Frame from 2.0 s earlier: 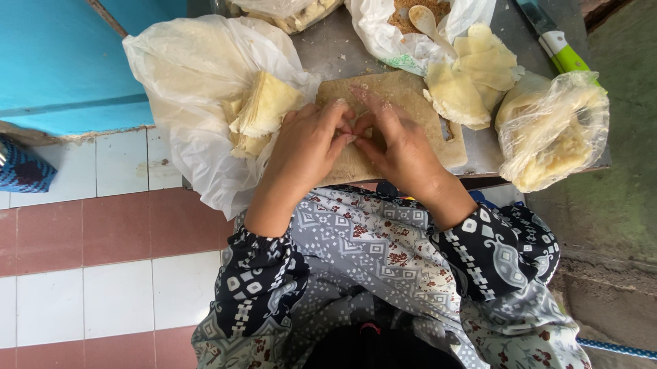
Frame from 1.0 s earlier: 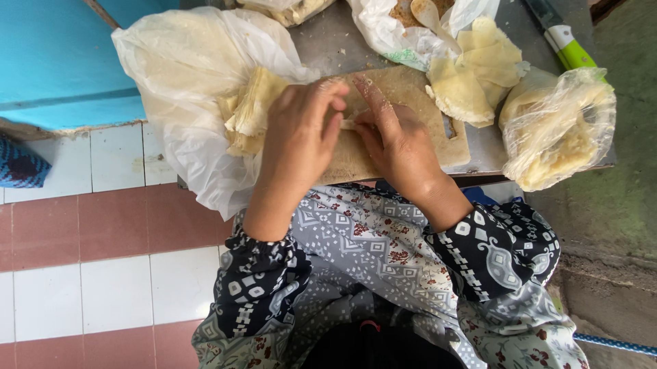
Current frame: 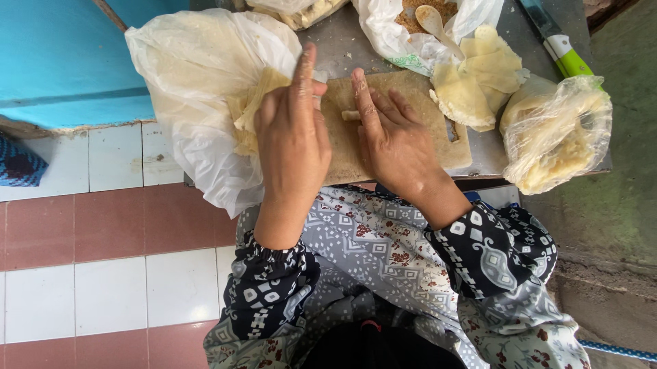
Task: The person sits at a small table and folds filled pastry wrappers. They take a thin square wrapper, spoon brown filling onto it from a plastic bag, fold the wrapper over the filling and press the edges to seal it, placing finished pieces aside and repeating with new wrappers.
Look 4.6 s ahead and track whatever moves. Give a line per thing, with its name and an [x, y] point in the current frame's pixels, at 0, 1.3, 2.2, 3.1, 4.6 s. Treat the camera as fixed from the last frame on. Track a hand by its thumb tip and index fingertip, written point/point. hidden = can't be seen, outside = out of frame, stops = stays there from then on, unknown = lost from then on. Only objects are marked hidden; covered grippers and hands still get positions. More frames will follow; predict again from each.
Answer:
ragged pale pastry wrapper: hidden hidden [350, 74] [346, 101] [395, 136]
left hand: [314, 108]/[305, 50] [211, 97]/[191, 74] [285, 105]/[277, 78] [329, 102]/[336, 95] [373, 125]/[384, 120]

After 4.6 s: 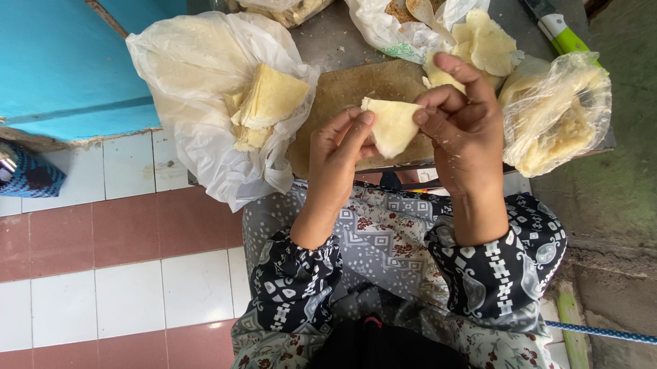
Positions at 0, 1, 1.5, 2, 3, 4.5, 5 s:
ragged pale pastry wrapper: [390, 125] [380, 116] [387, 133] [414, 133] [411, 145] [363, 140] [363, 116]
left hand: [367, 115]/[379, 110] [392, 128]/[397, 119] [363, 115]/[373, 114] [394, 133]/[400, 121] [401, 142]/[401, 138] [343, 132]/[348, 124] [374, 136]/[370, 118]
right hand: [418, 112]/[445, 60] [408, 123]/[461, 68] [404, 154]/[449, 83] [420, 139]/[466, 95] [414, 153]/[458, 93] [398, 127]/[405, 71] [425, 95]/[439, 54]

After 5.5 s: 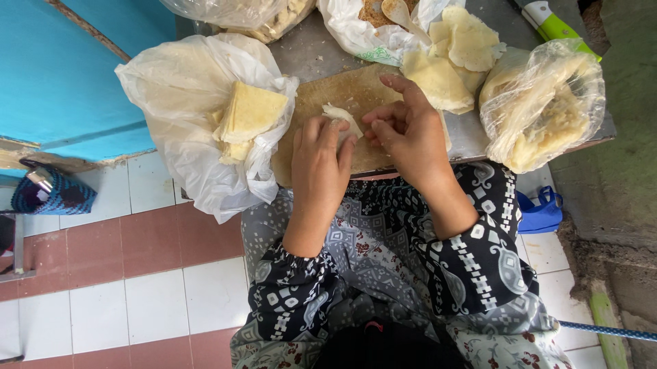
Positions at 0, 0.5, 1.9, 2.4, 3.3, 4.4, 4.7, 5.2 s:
ragged pale pastry wrapper: [342, 119] [339, 138] [343, 140] [361, 140] [303, 147] [386, 175] [402, 208] [469, 144]
left hand: [348, 137]/[343, 126] [316, 120]/[325, 116] [338, 150]/[322, 124] [335, 149]/[321, 127] [267, 153]/[251, 132] [379, 183]/[383, 176] [384, 210]/[385, 207] [449, 91]/[464, 56]
right hand: [376, 123]/[384, 78] [365, 126]/[372, 77] [353, 151]/[360, 107] [384, 125]/[407, 87] [382, 104]/[391, 88] [399, 172]/[404, 99] [447, 203]/[415, 140] [486, 138]/[511, 82]

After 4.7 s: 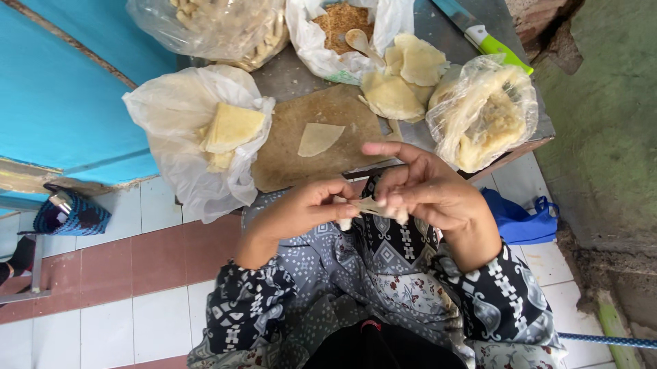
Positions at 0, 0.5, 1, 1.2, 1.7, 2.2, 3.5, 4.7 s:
ragged pale pastry wrapper: [370, 207] [424, 147] [349, 187] [336, 170] [332, 153] [327, 143] [322, 152] [322, 152]
left hand: [353, 210]/[355, 208] [406, 103]/[416, 74] [339, 186]/[338, 179] [327, 173]/[323, 161] [317, 147]/[321, 150] [317, 146]/[313, 148] [305, 143]/[299, 141] [289, 124]/[286, 100]
right hand: [399, 197]/[372, 145] [436, 142]/[452, 92] [362, 182]/[359, 139] [354, 164]/[352, 128] [347, 137]/[342, 109] [345, 129]/[333, 101] [363, 135]/[359, 106] [465, 181]/[478, 166]

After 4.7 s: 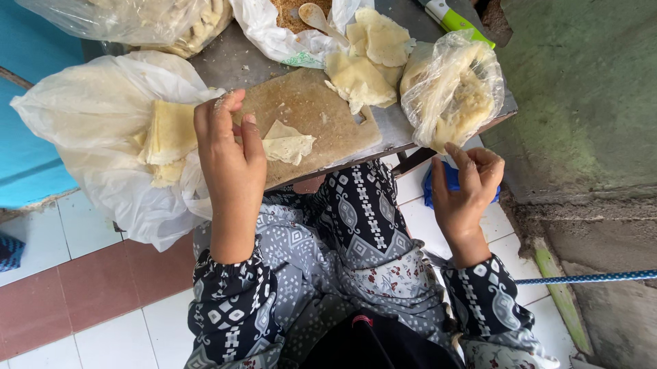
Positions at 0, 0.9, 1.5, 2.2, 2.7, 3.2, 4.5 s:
white plastic spoon: [319, 22] [319, 22] [319, 22] [317, 23] [329, 1] [320, 10] [302, 149]
left hand: [248, 119]/[241, 91] [292, 183]/[280, 155] [284, 197]/[273, 154] [282, 145]/[268, 140] [282, 145]/[272, 127] [278, 151]/[263, 127] [277, 146]/[255, 115]
right hand: [437, 162]/[450, 146] [318, 152]/[288, 121] [346, 96]/[314, 68] [342, 30]/outside outside [352, 12]/outside [330, 200]/[302, 185]

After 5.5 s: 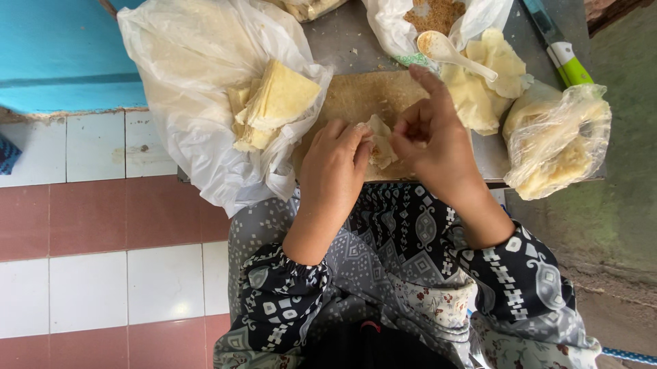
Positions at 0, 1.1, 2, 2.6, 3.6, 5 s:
ragged pale pastry wrapper: [379, 144] [375, 134] [370, 131] [378, 134] [373, 124] hidden
left hand: [368, 143]/[366, 129] [368, 154]/[364, 145] [361, 134]/[355, 133] [365, 138]/[363, 126] [356, 148]/[360, 123] [131, 54]/[75, 12]
right hand: [394, 139]/[416, 71] [386, 145]/[411, 89] [383, 139]/[394, 84] [380, 141]/[389, 85] [383, 144]/[385, 99] unknown

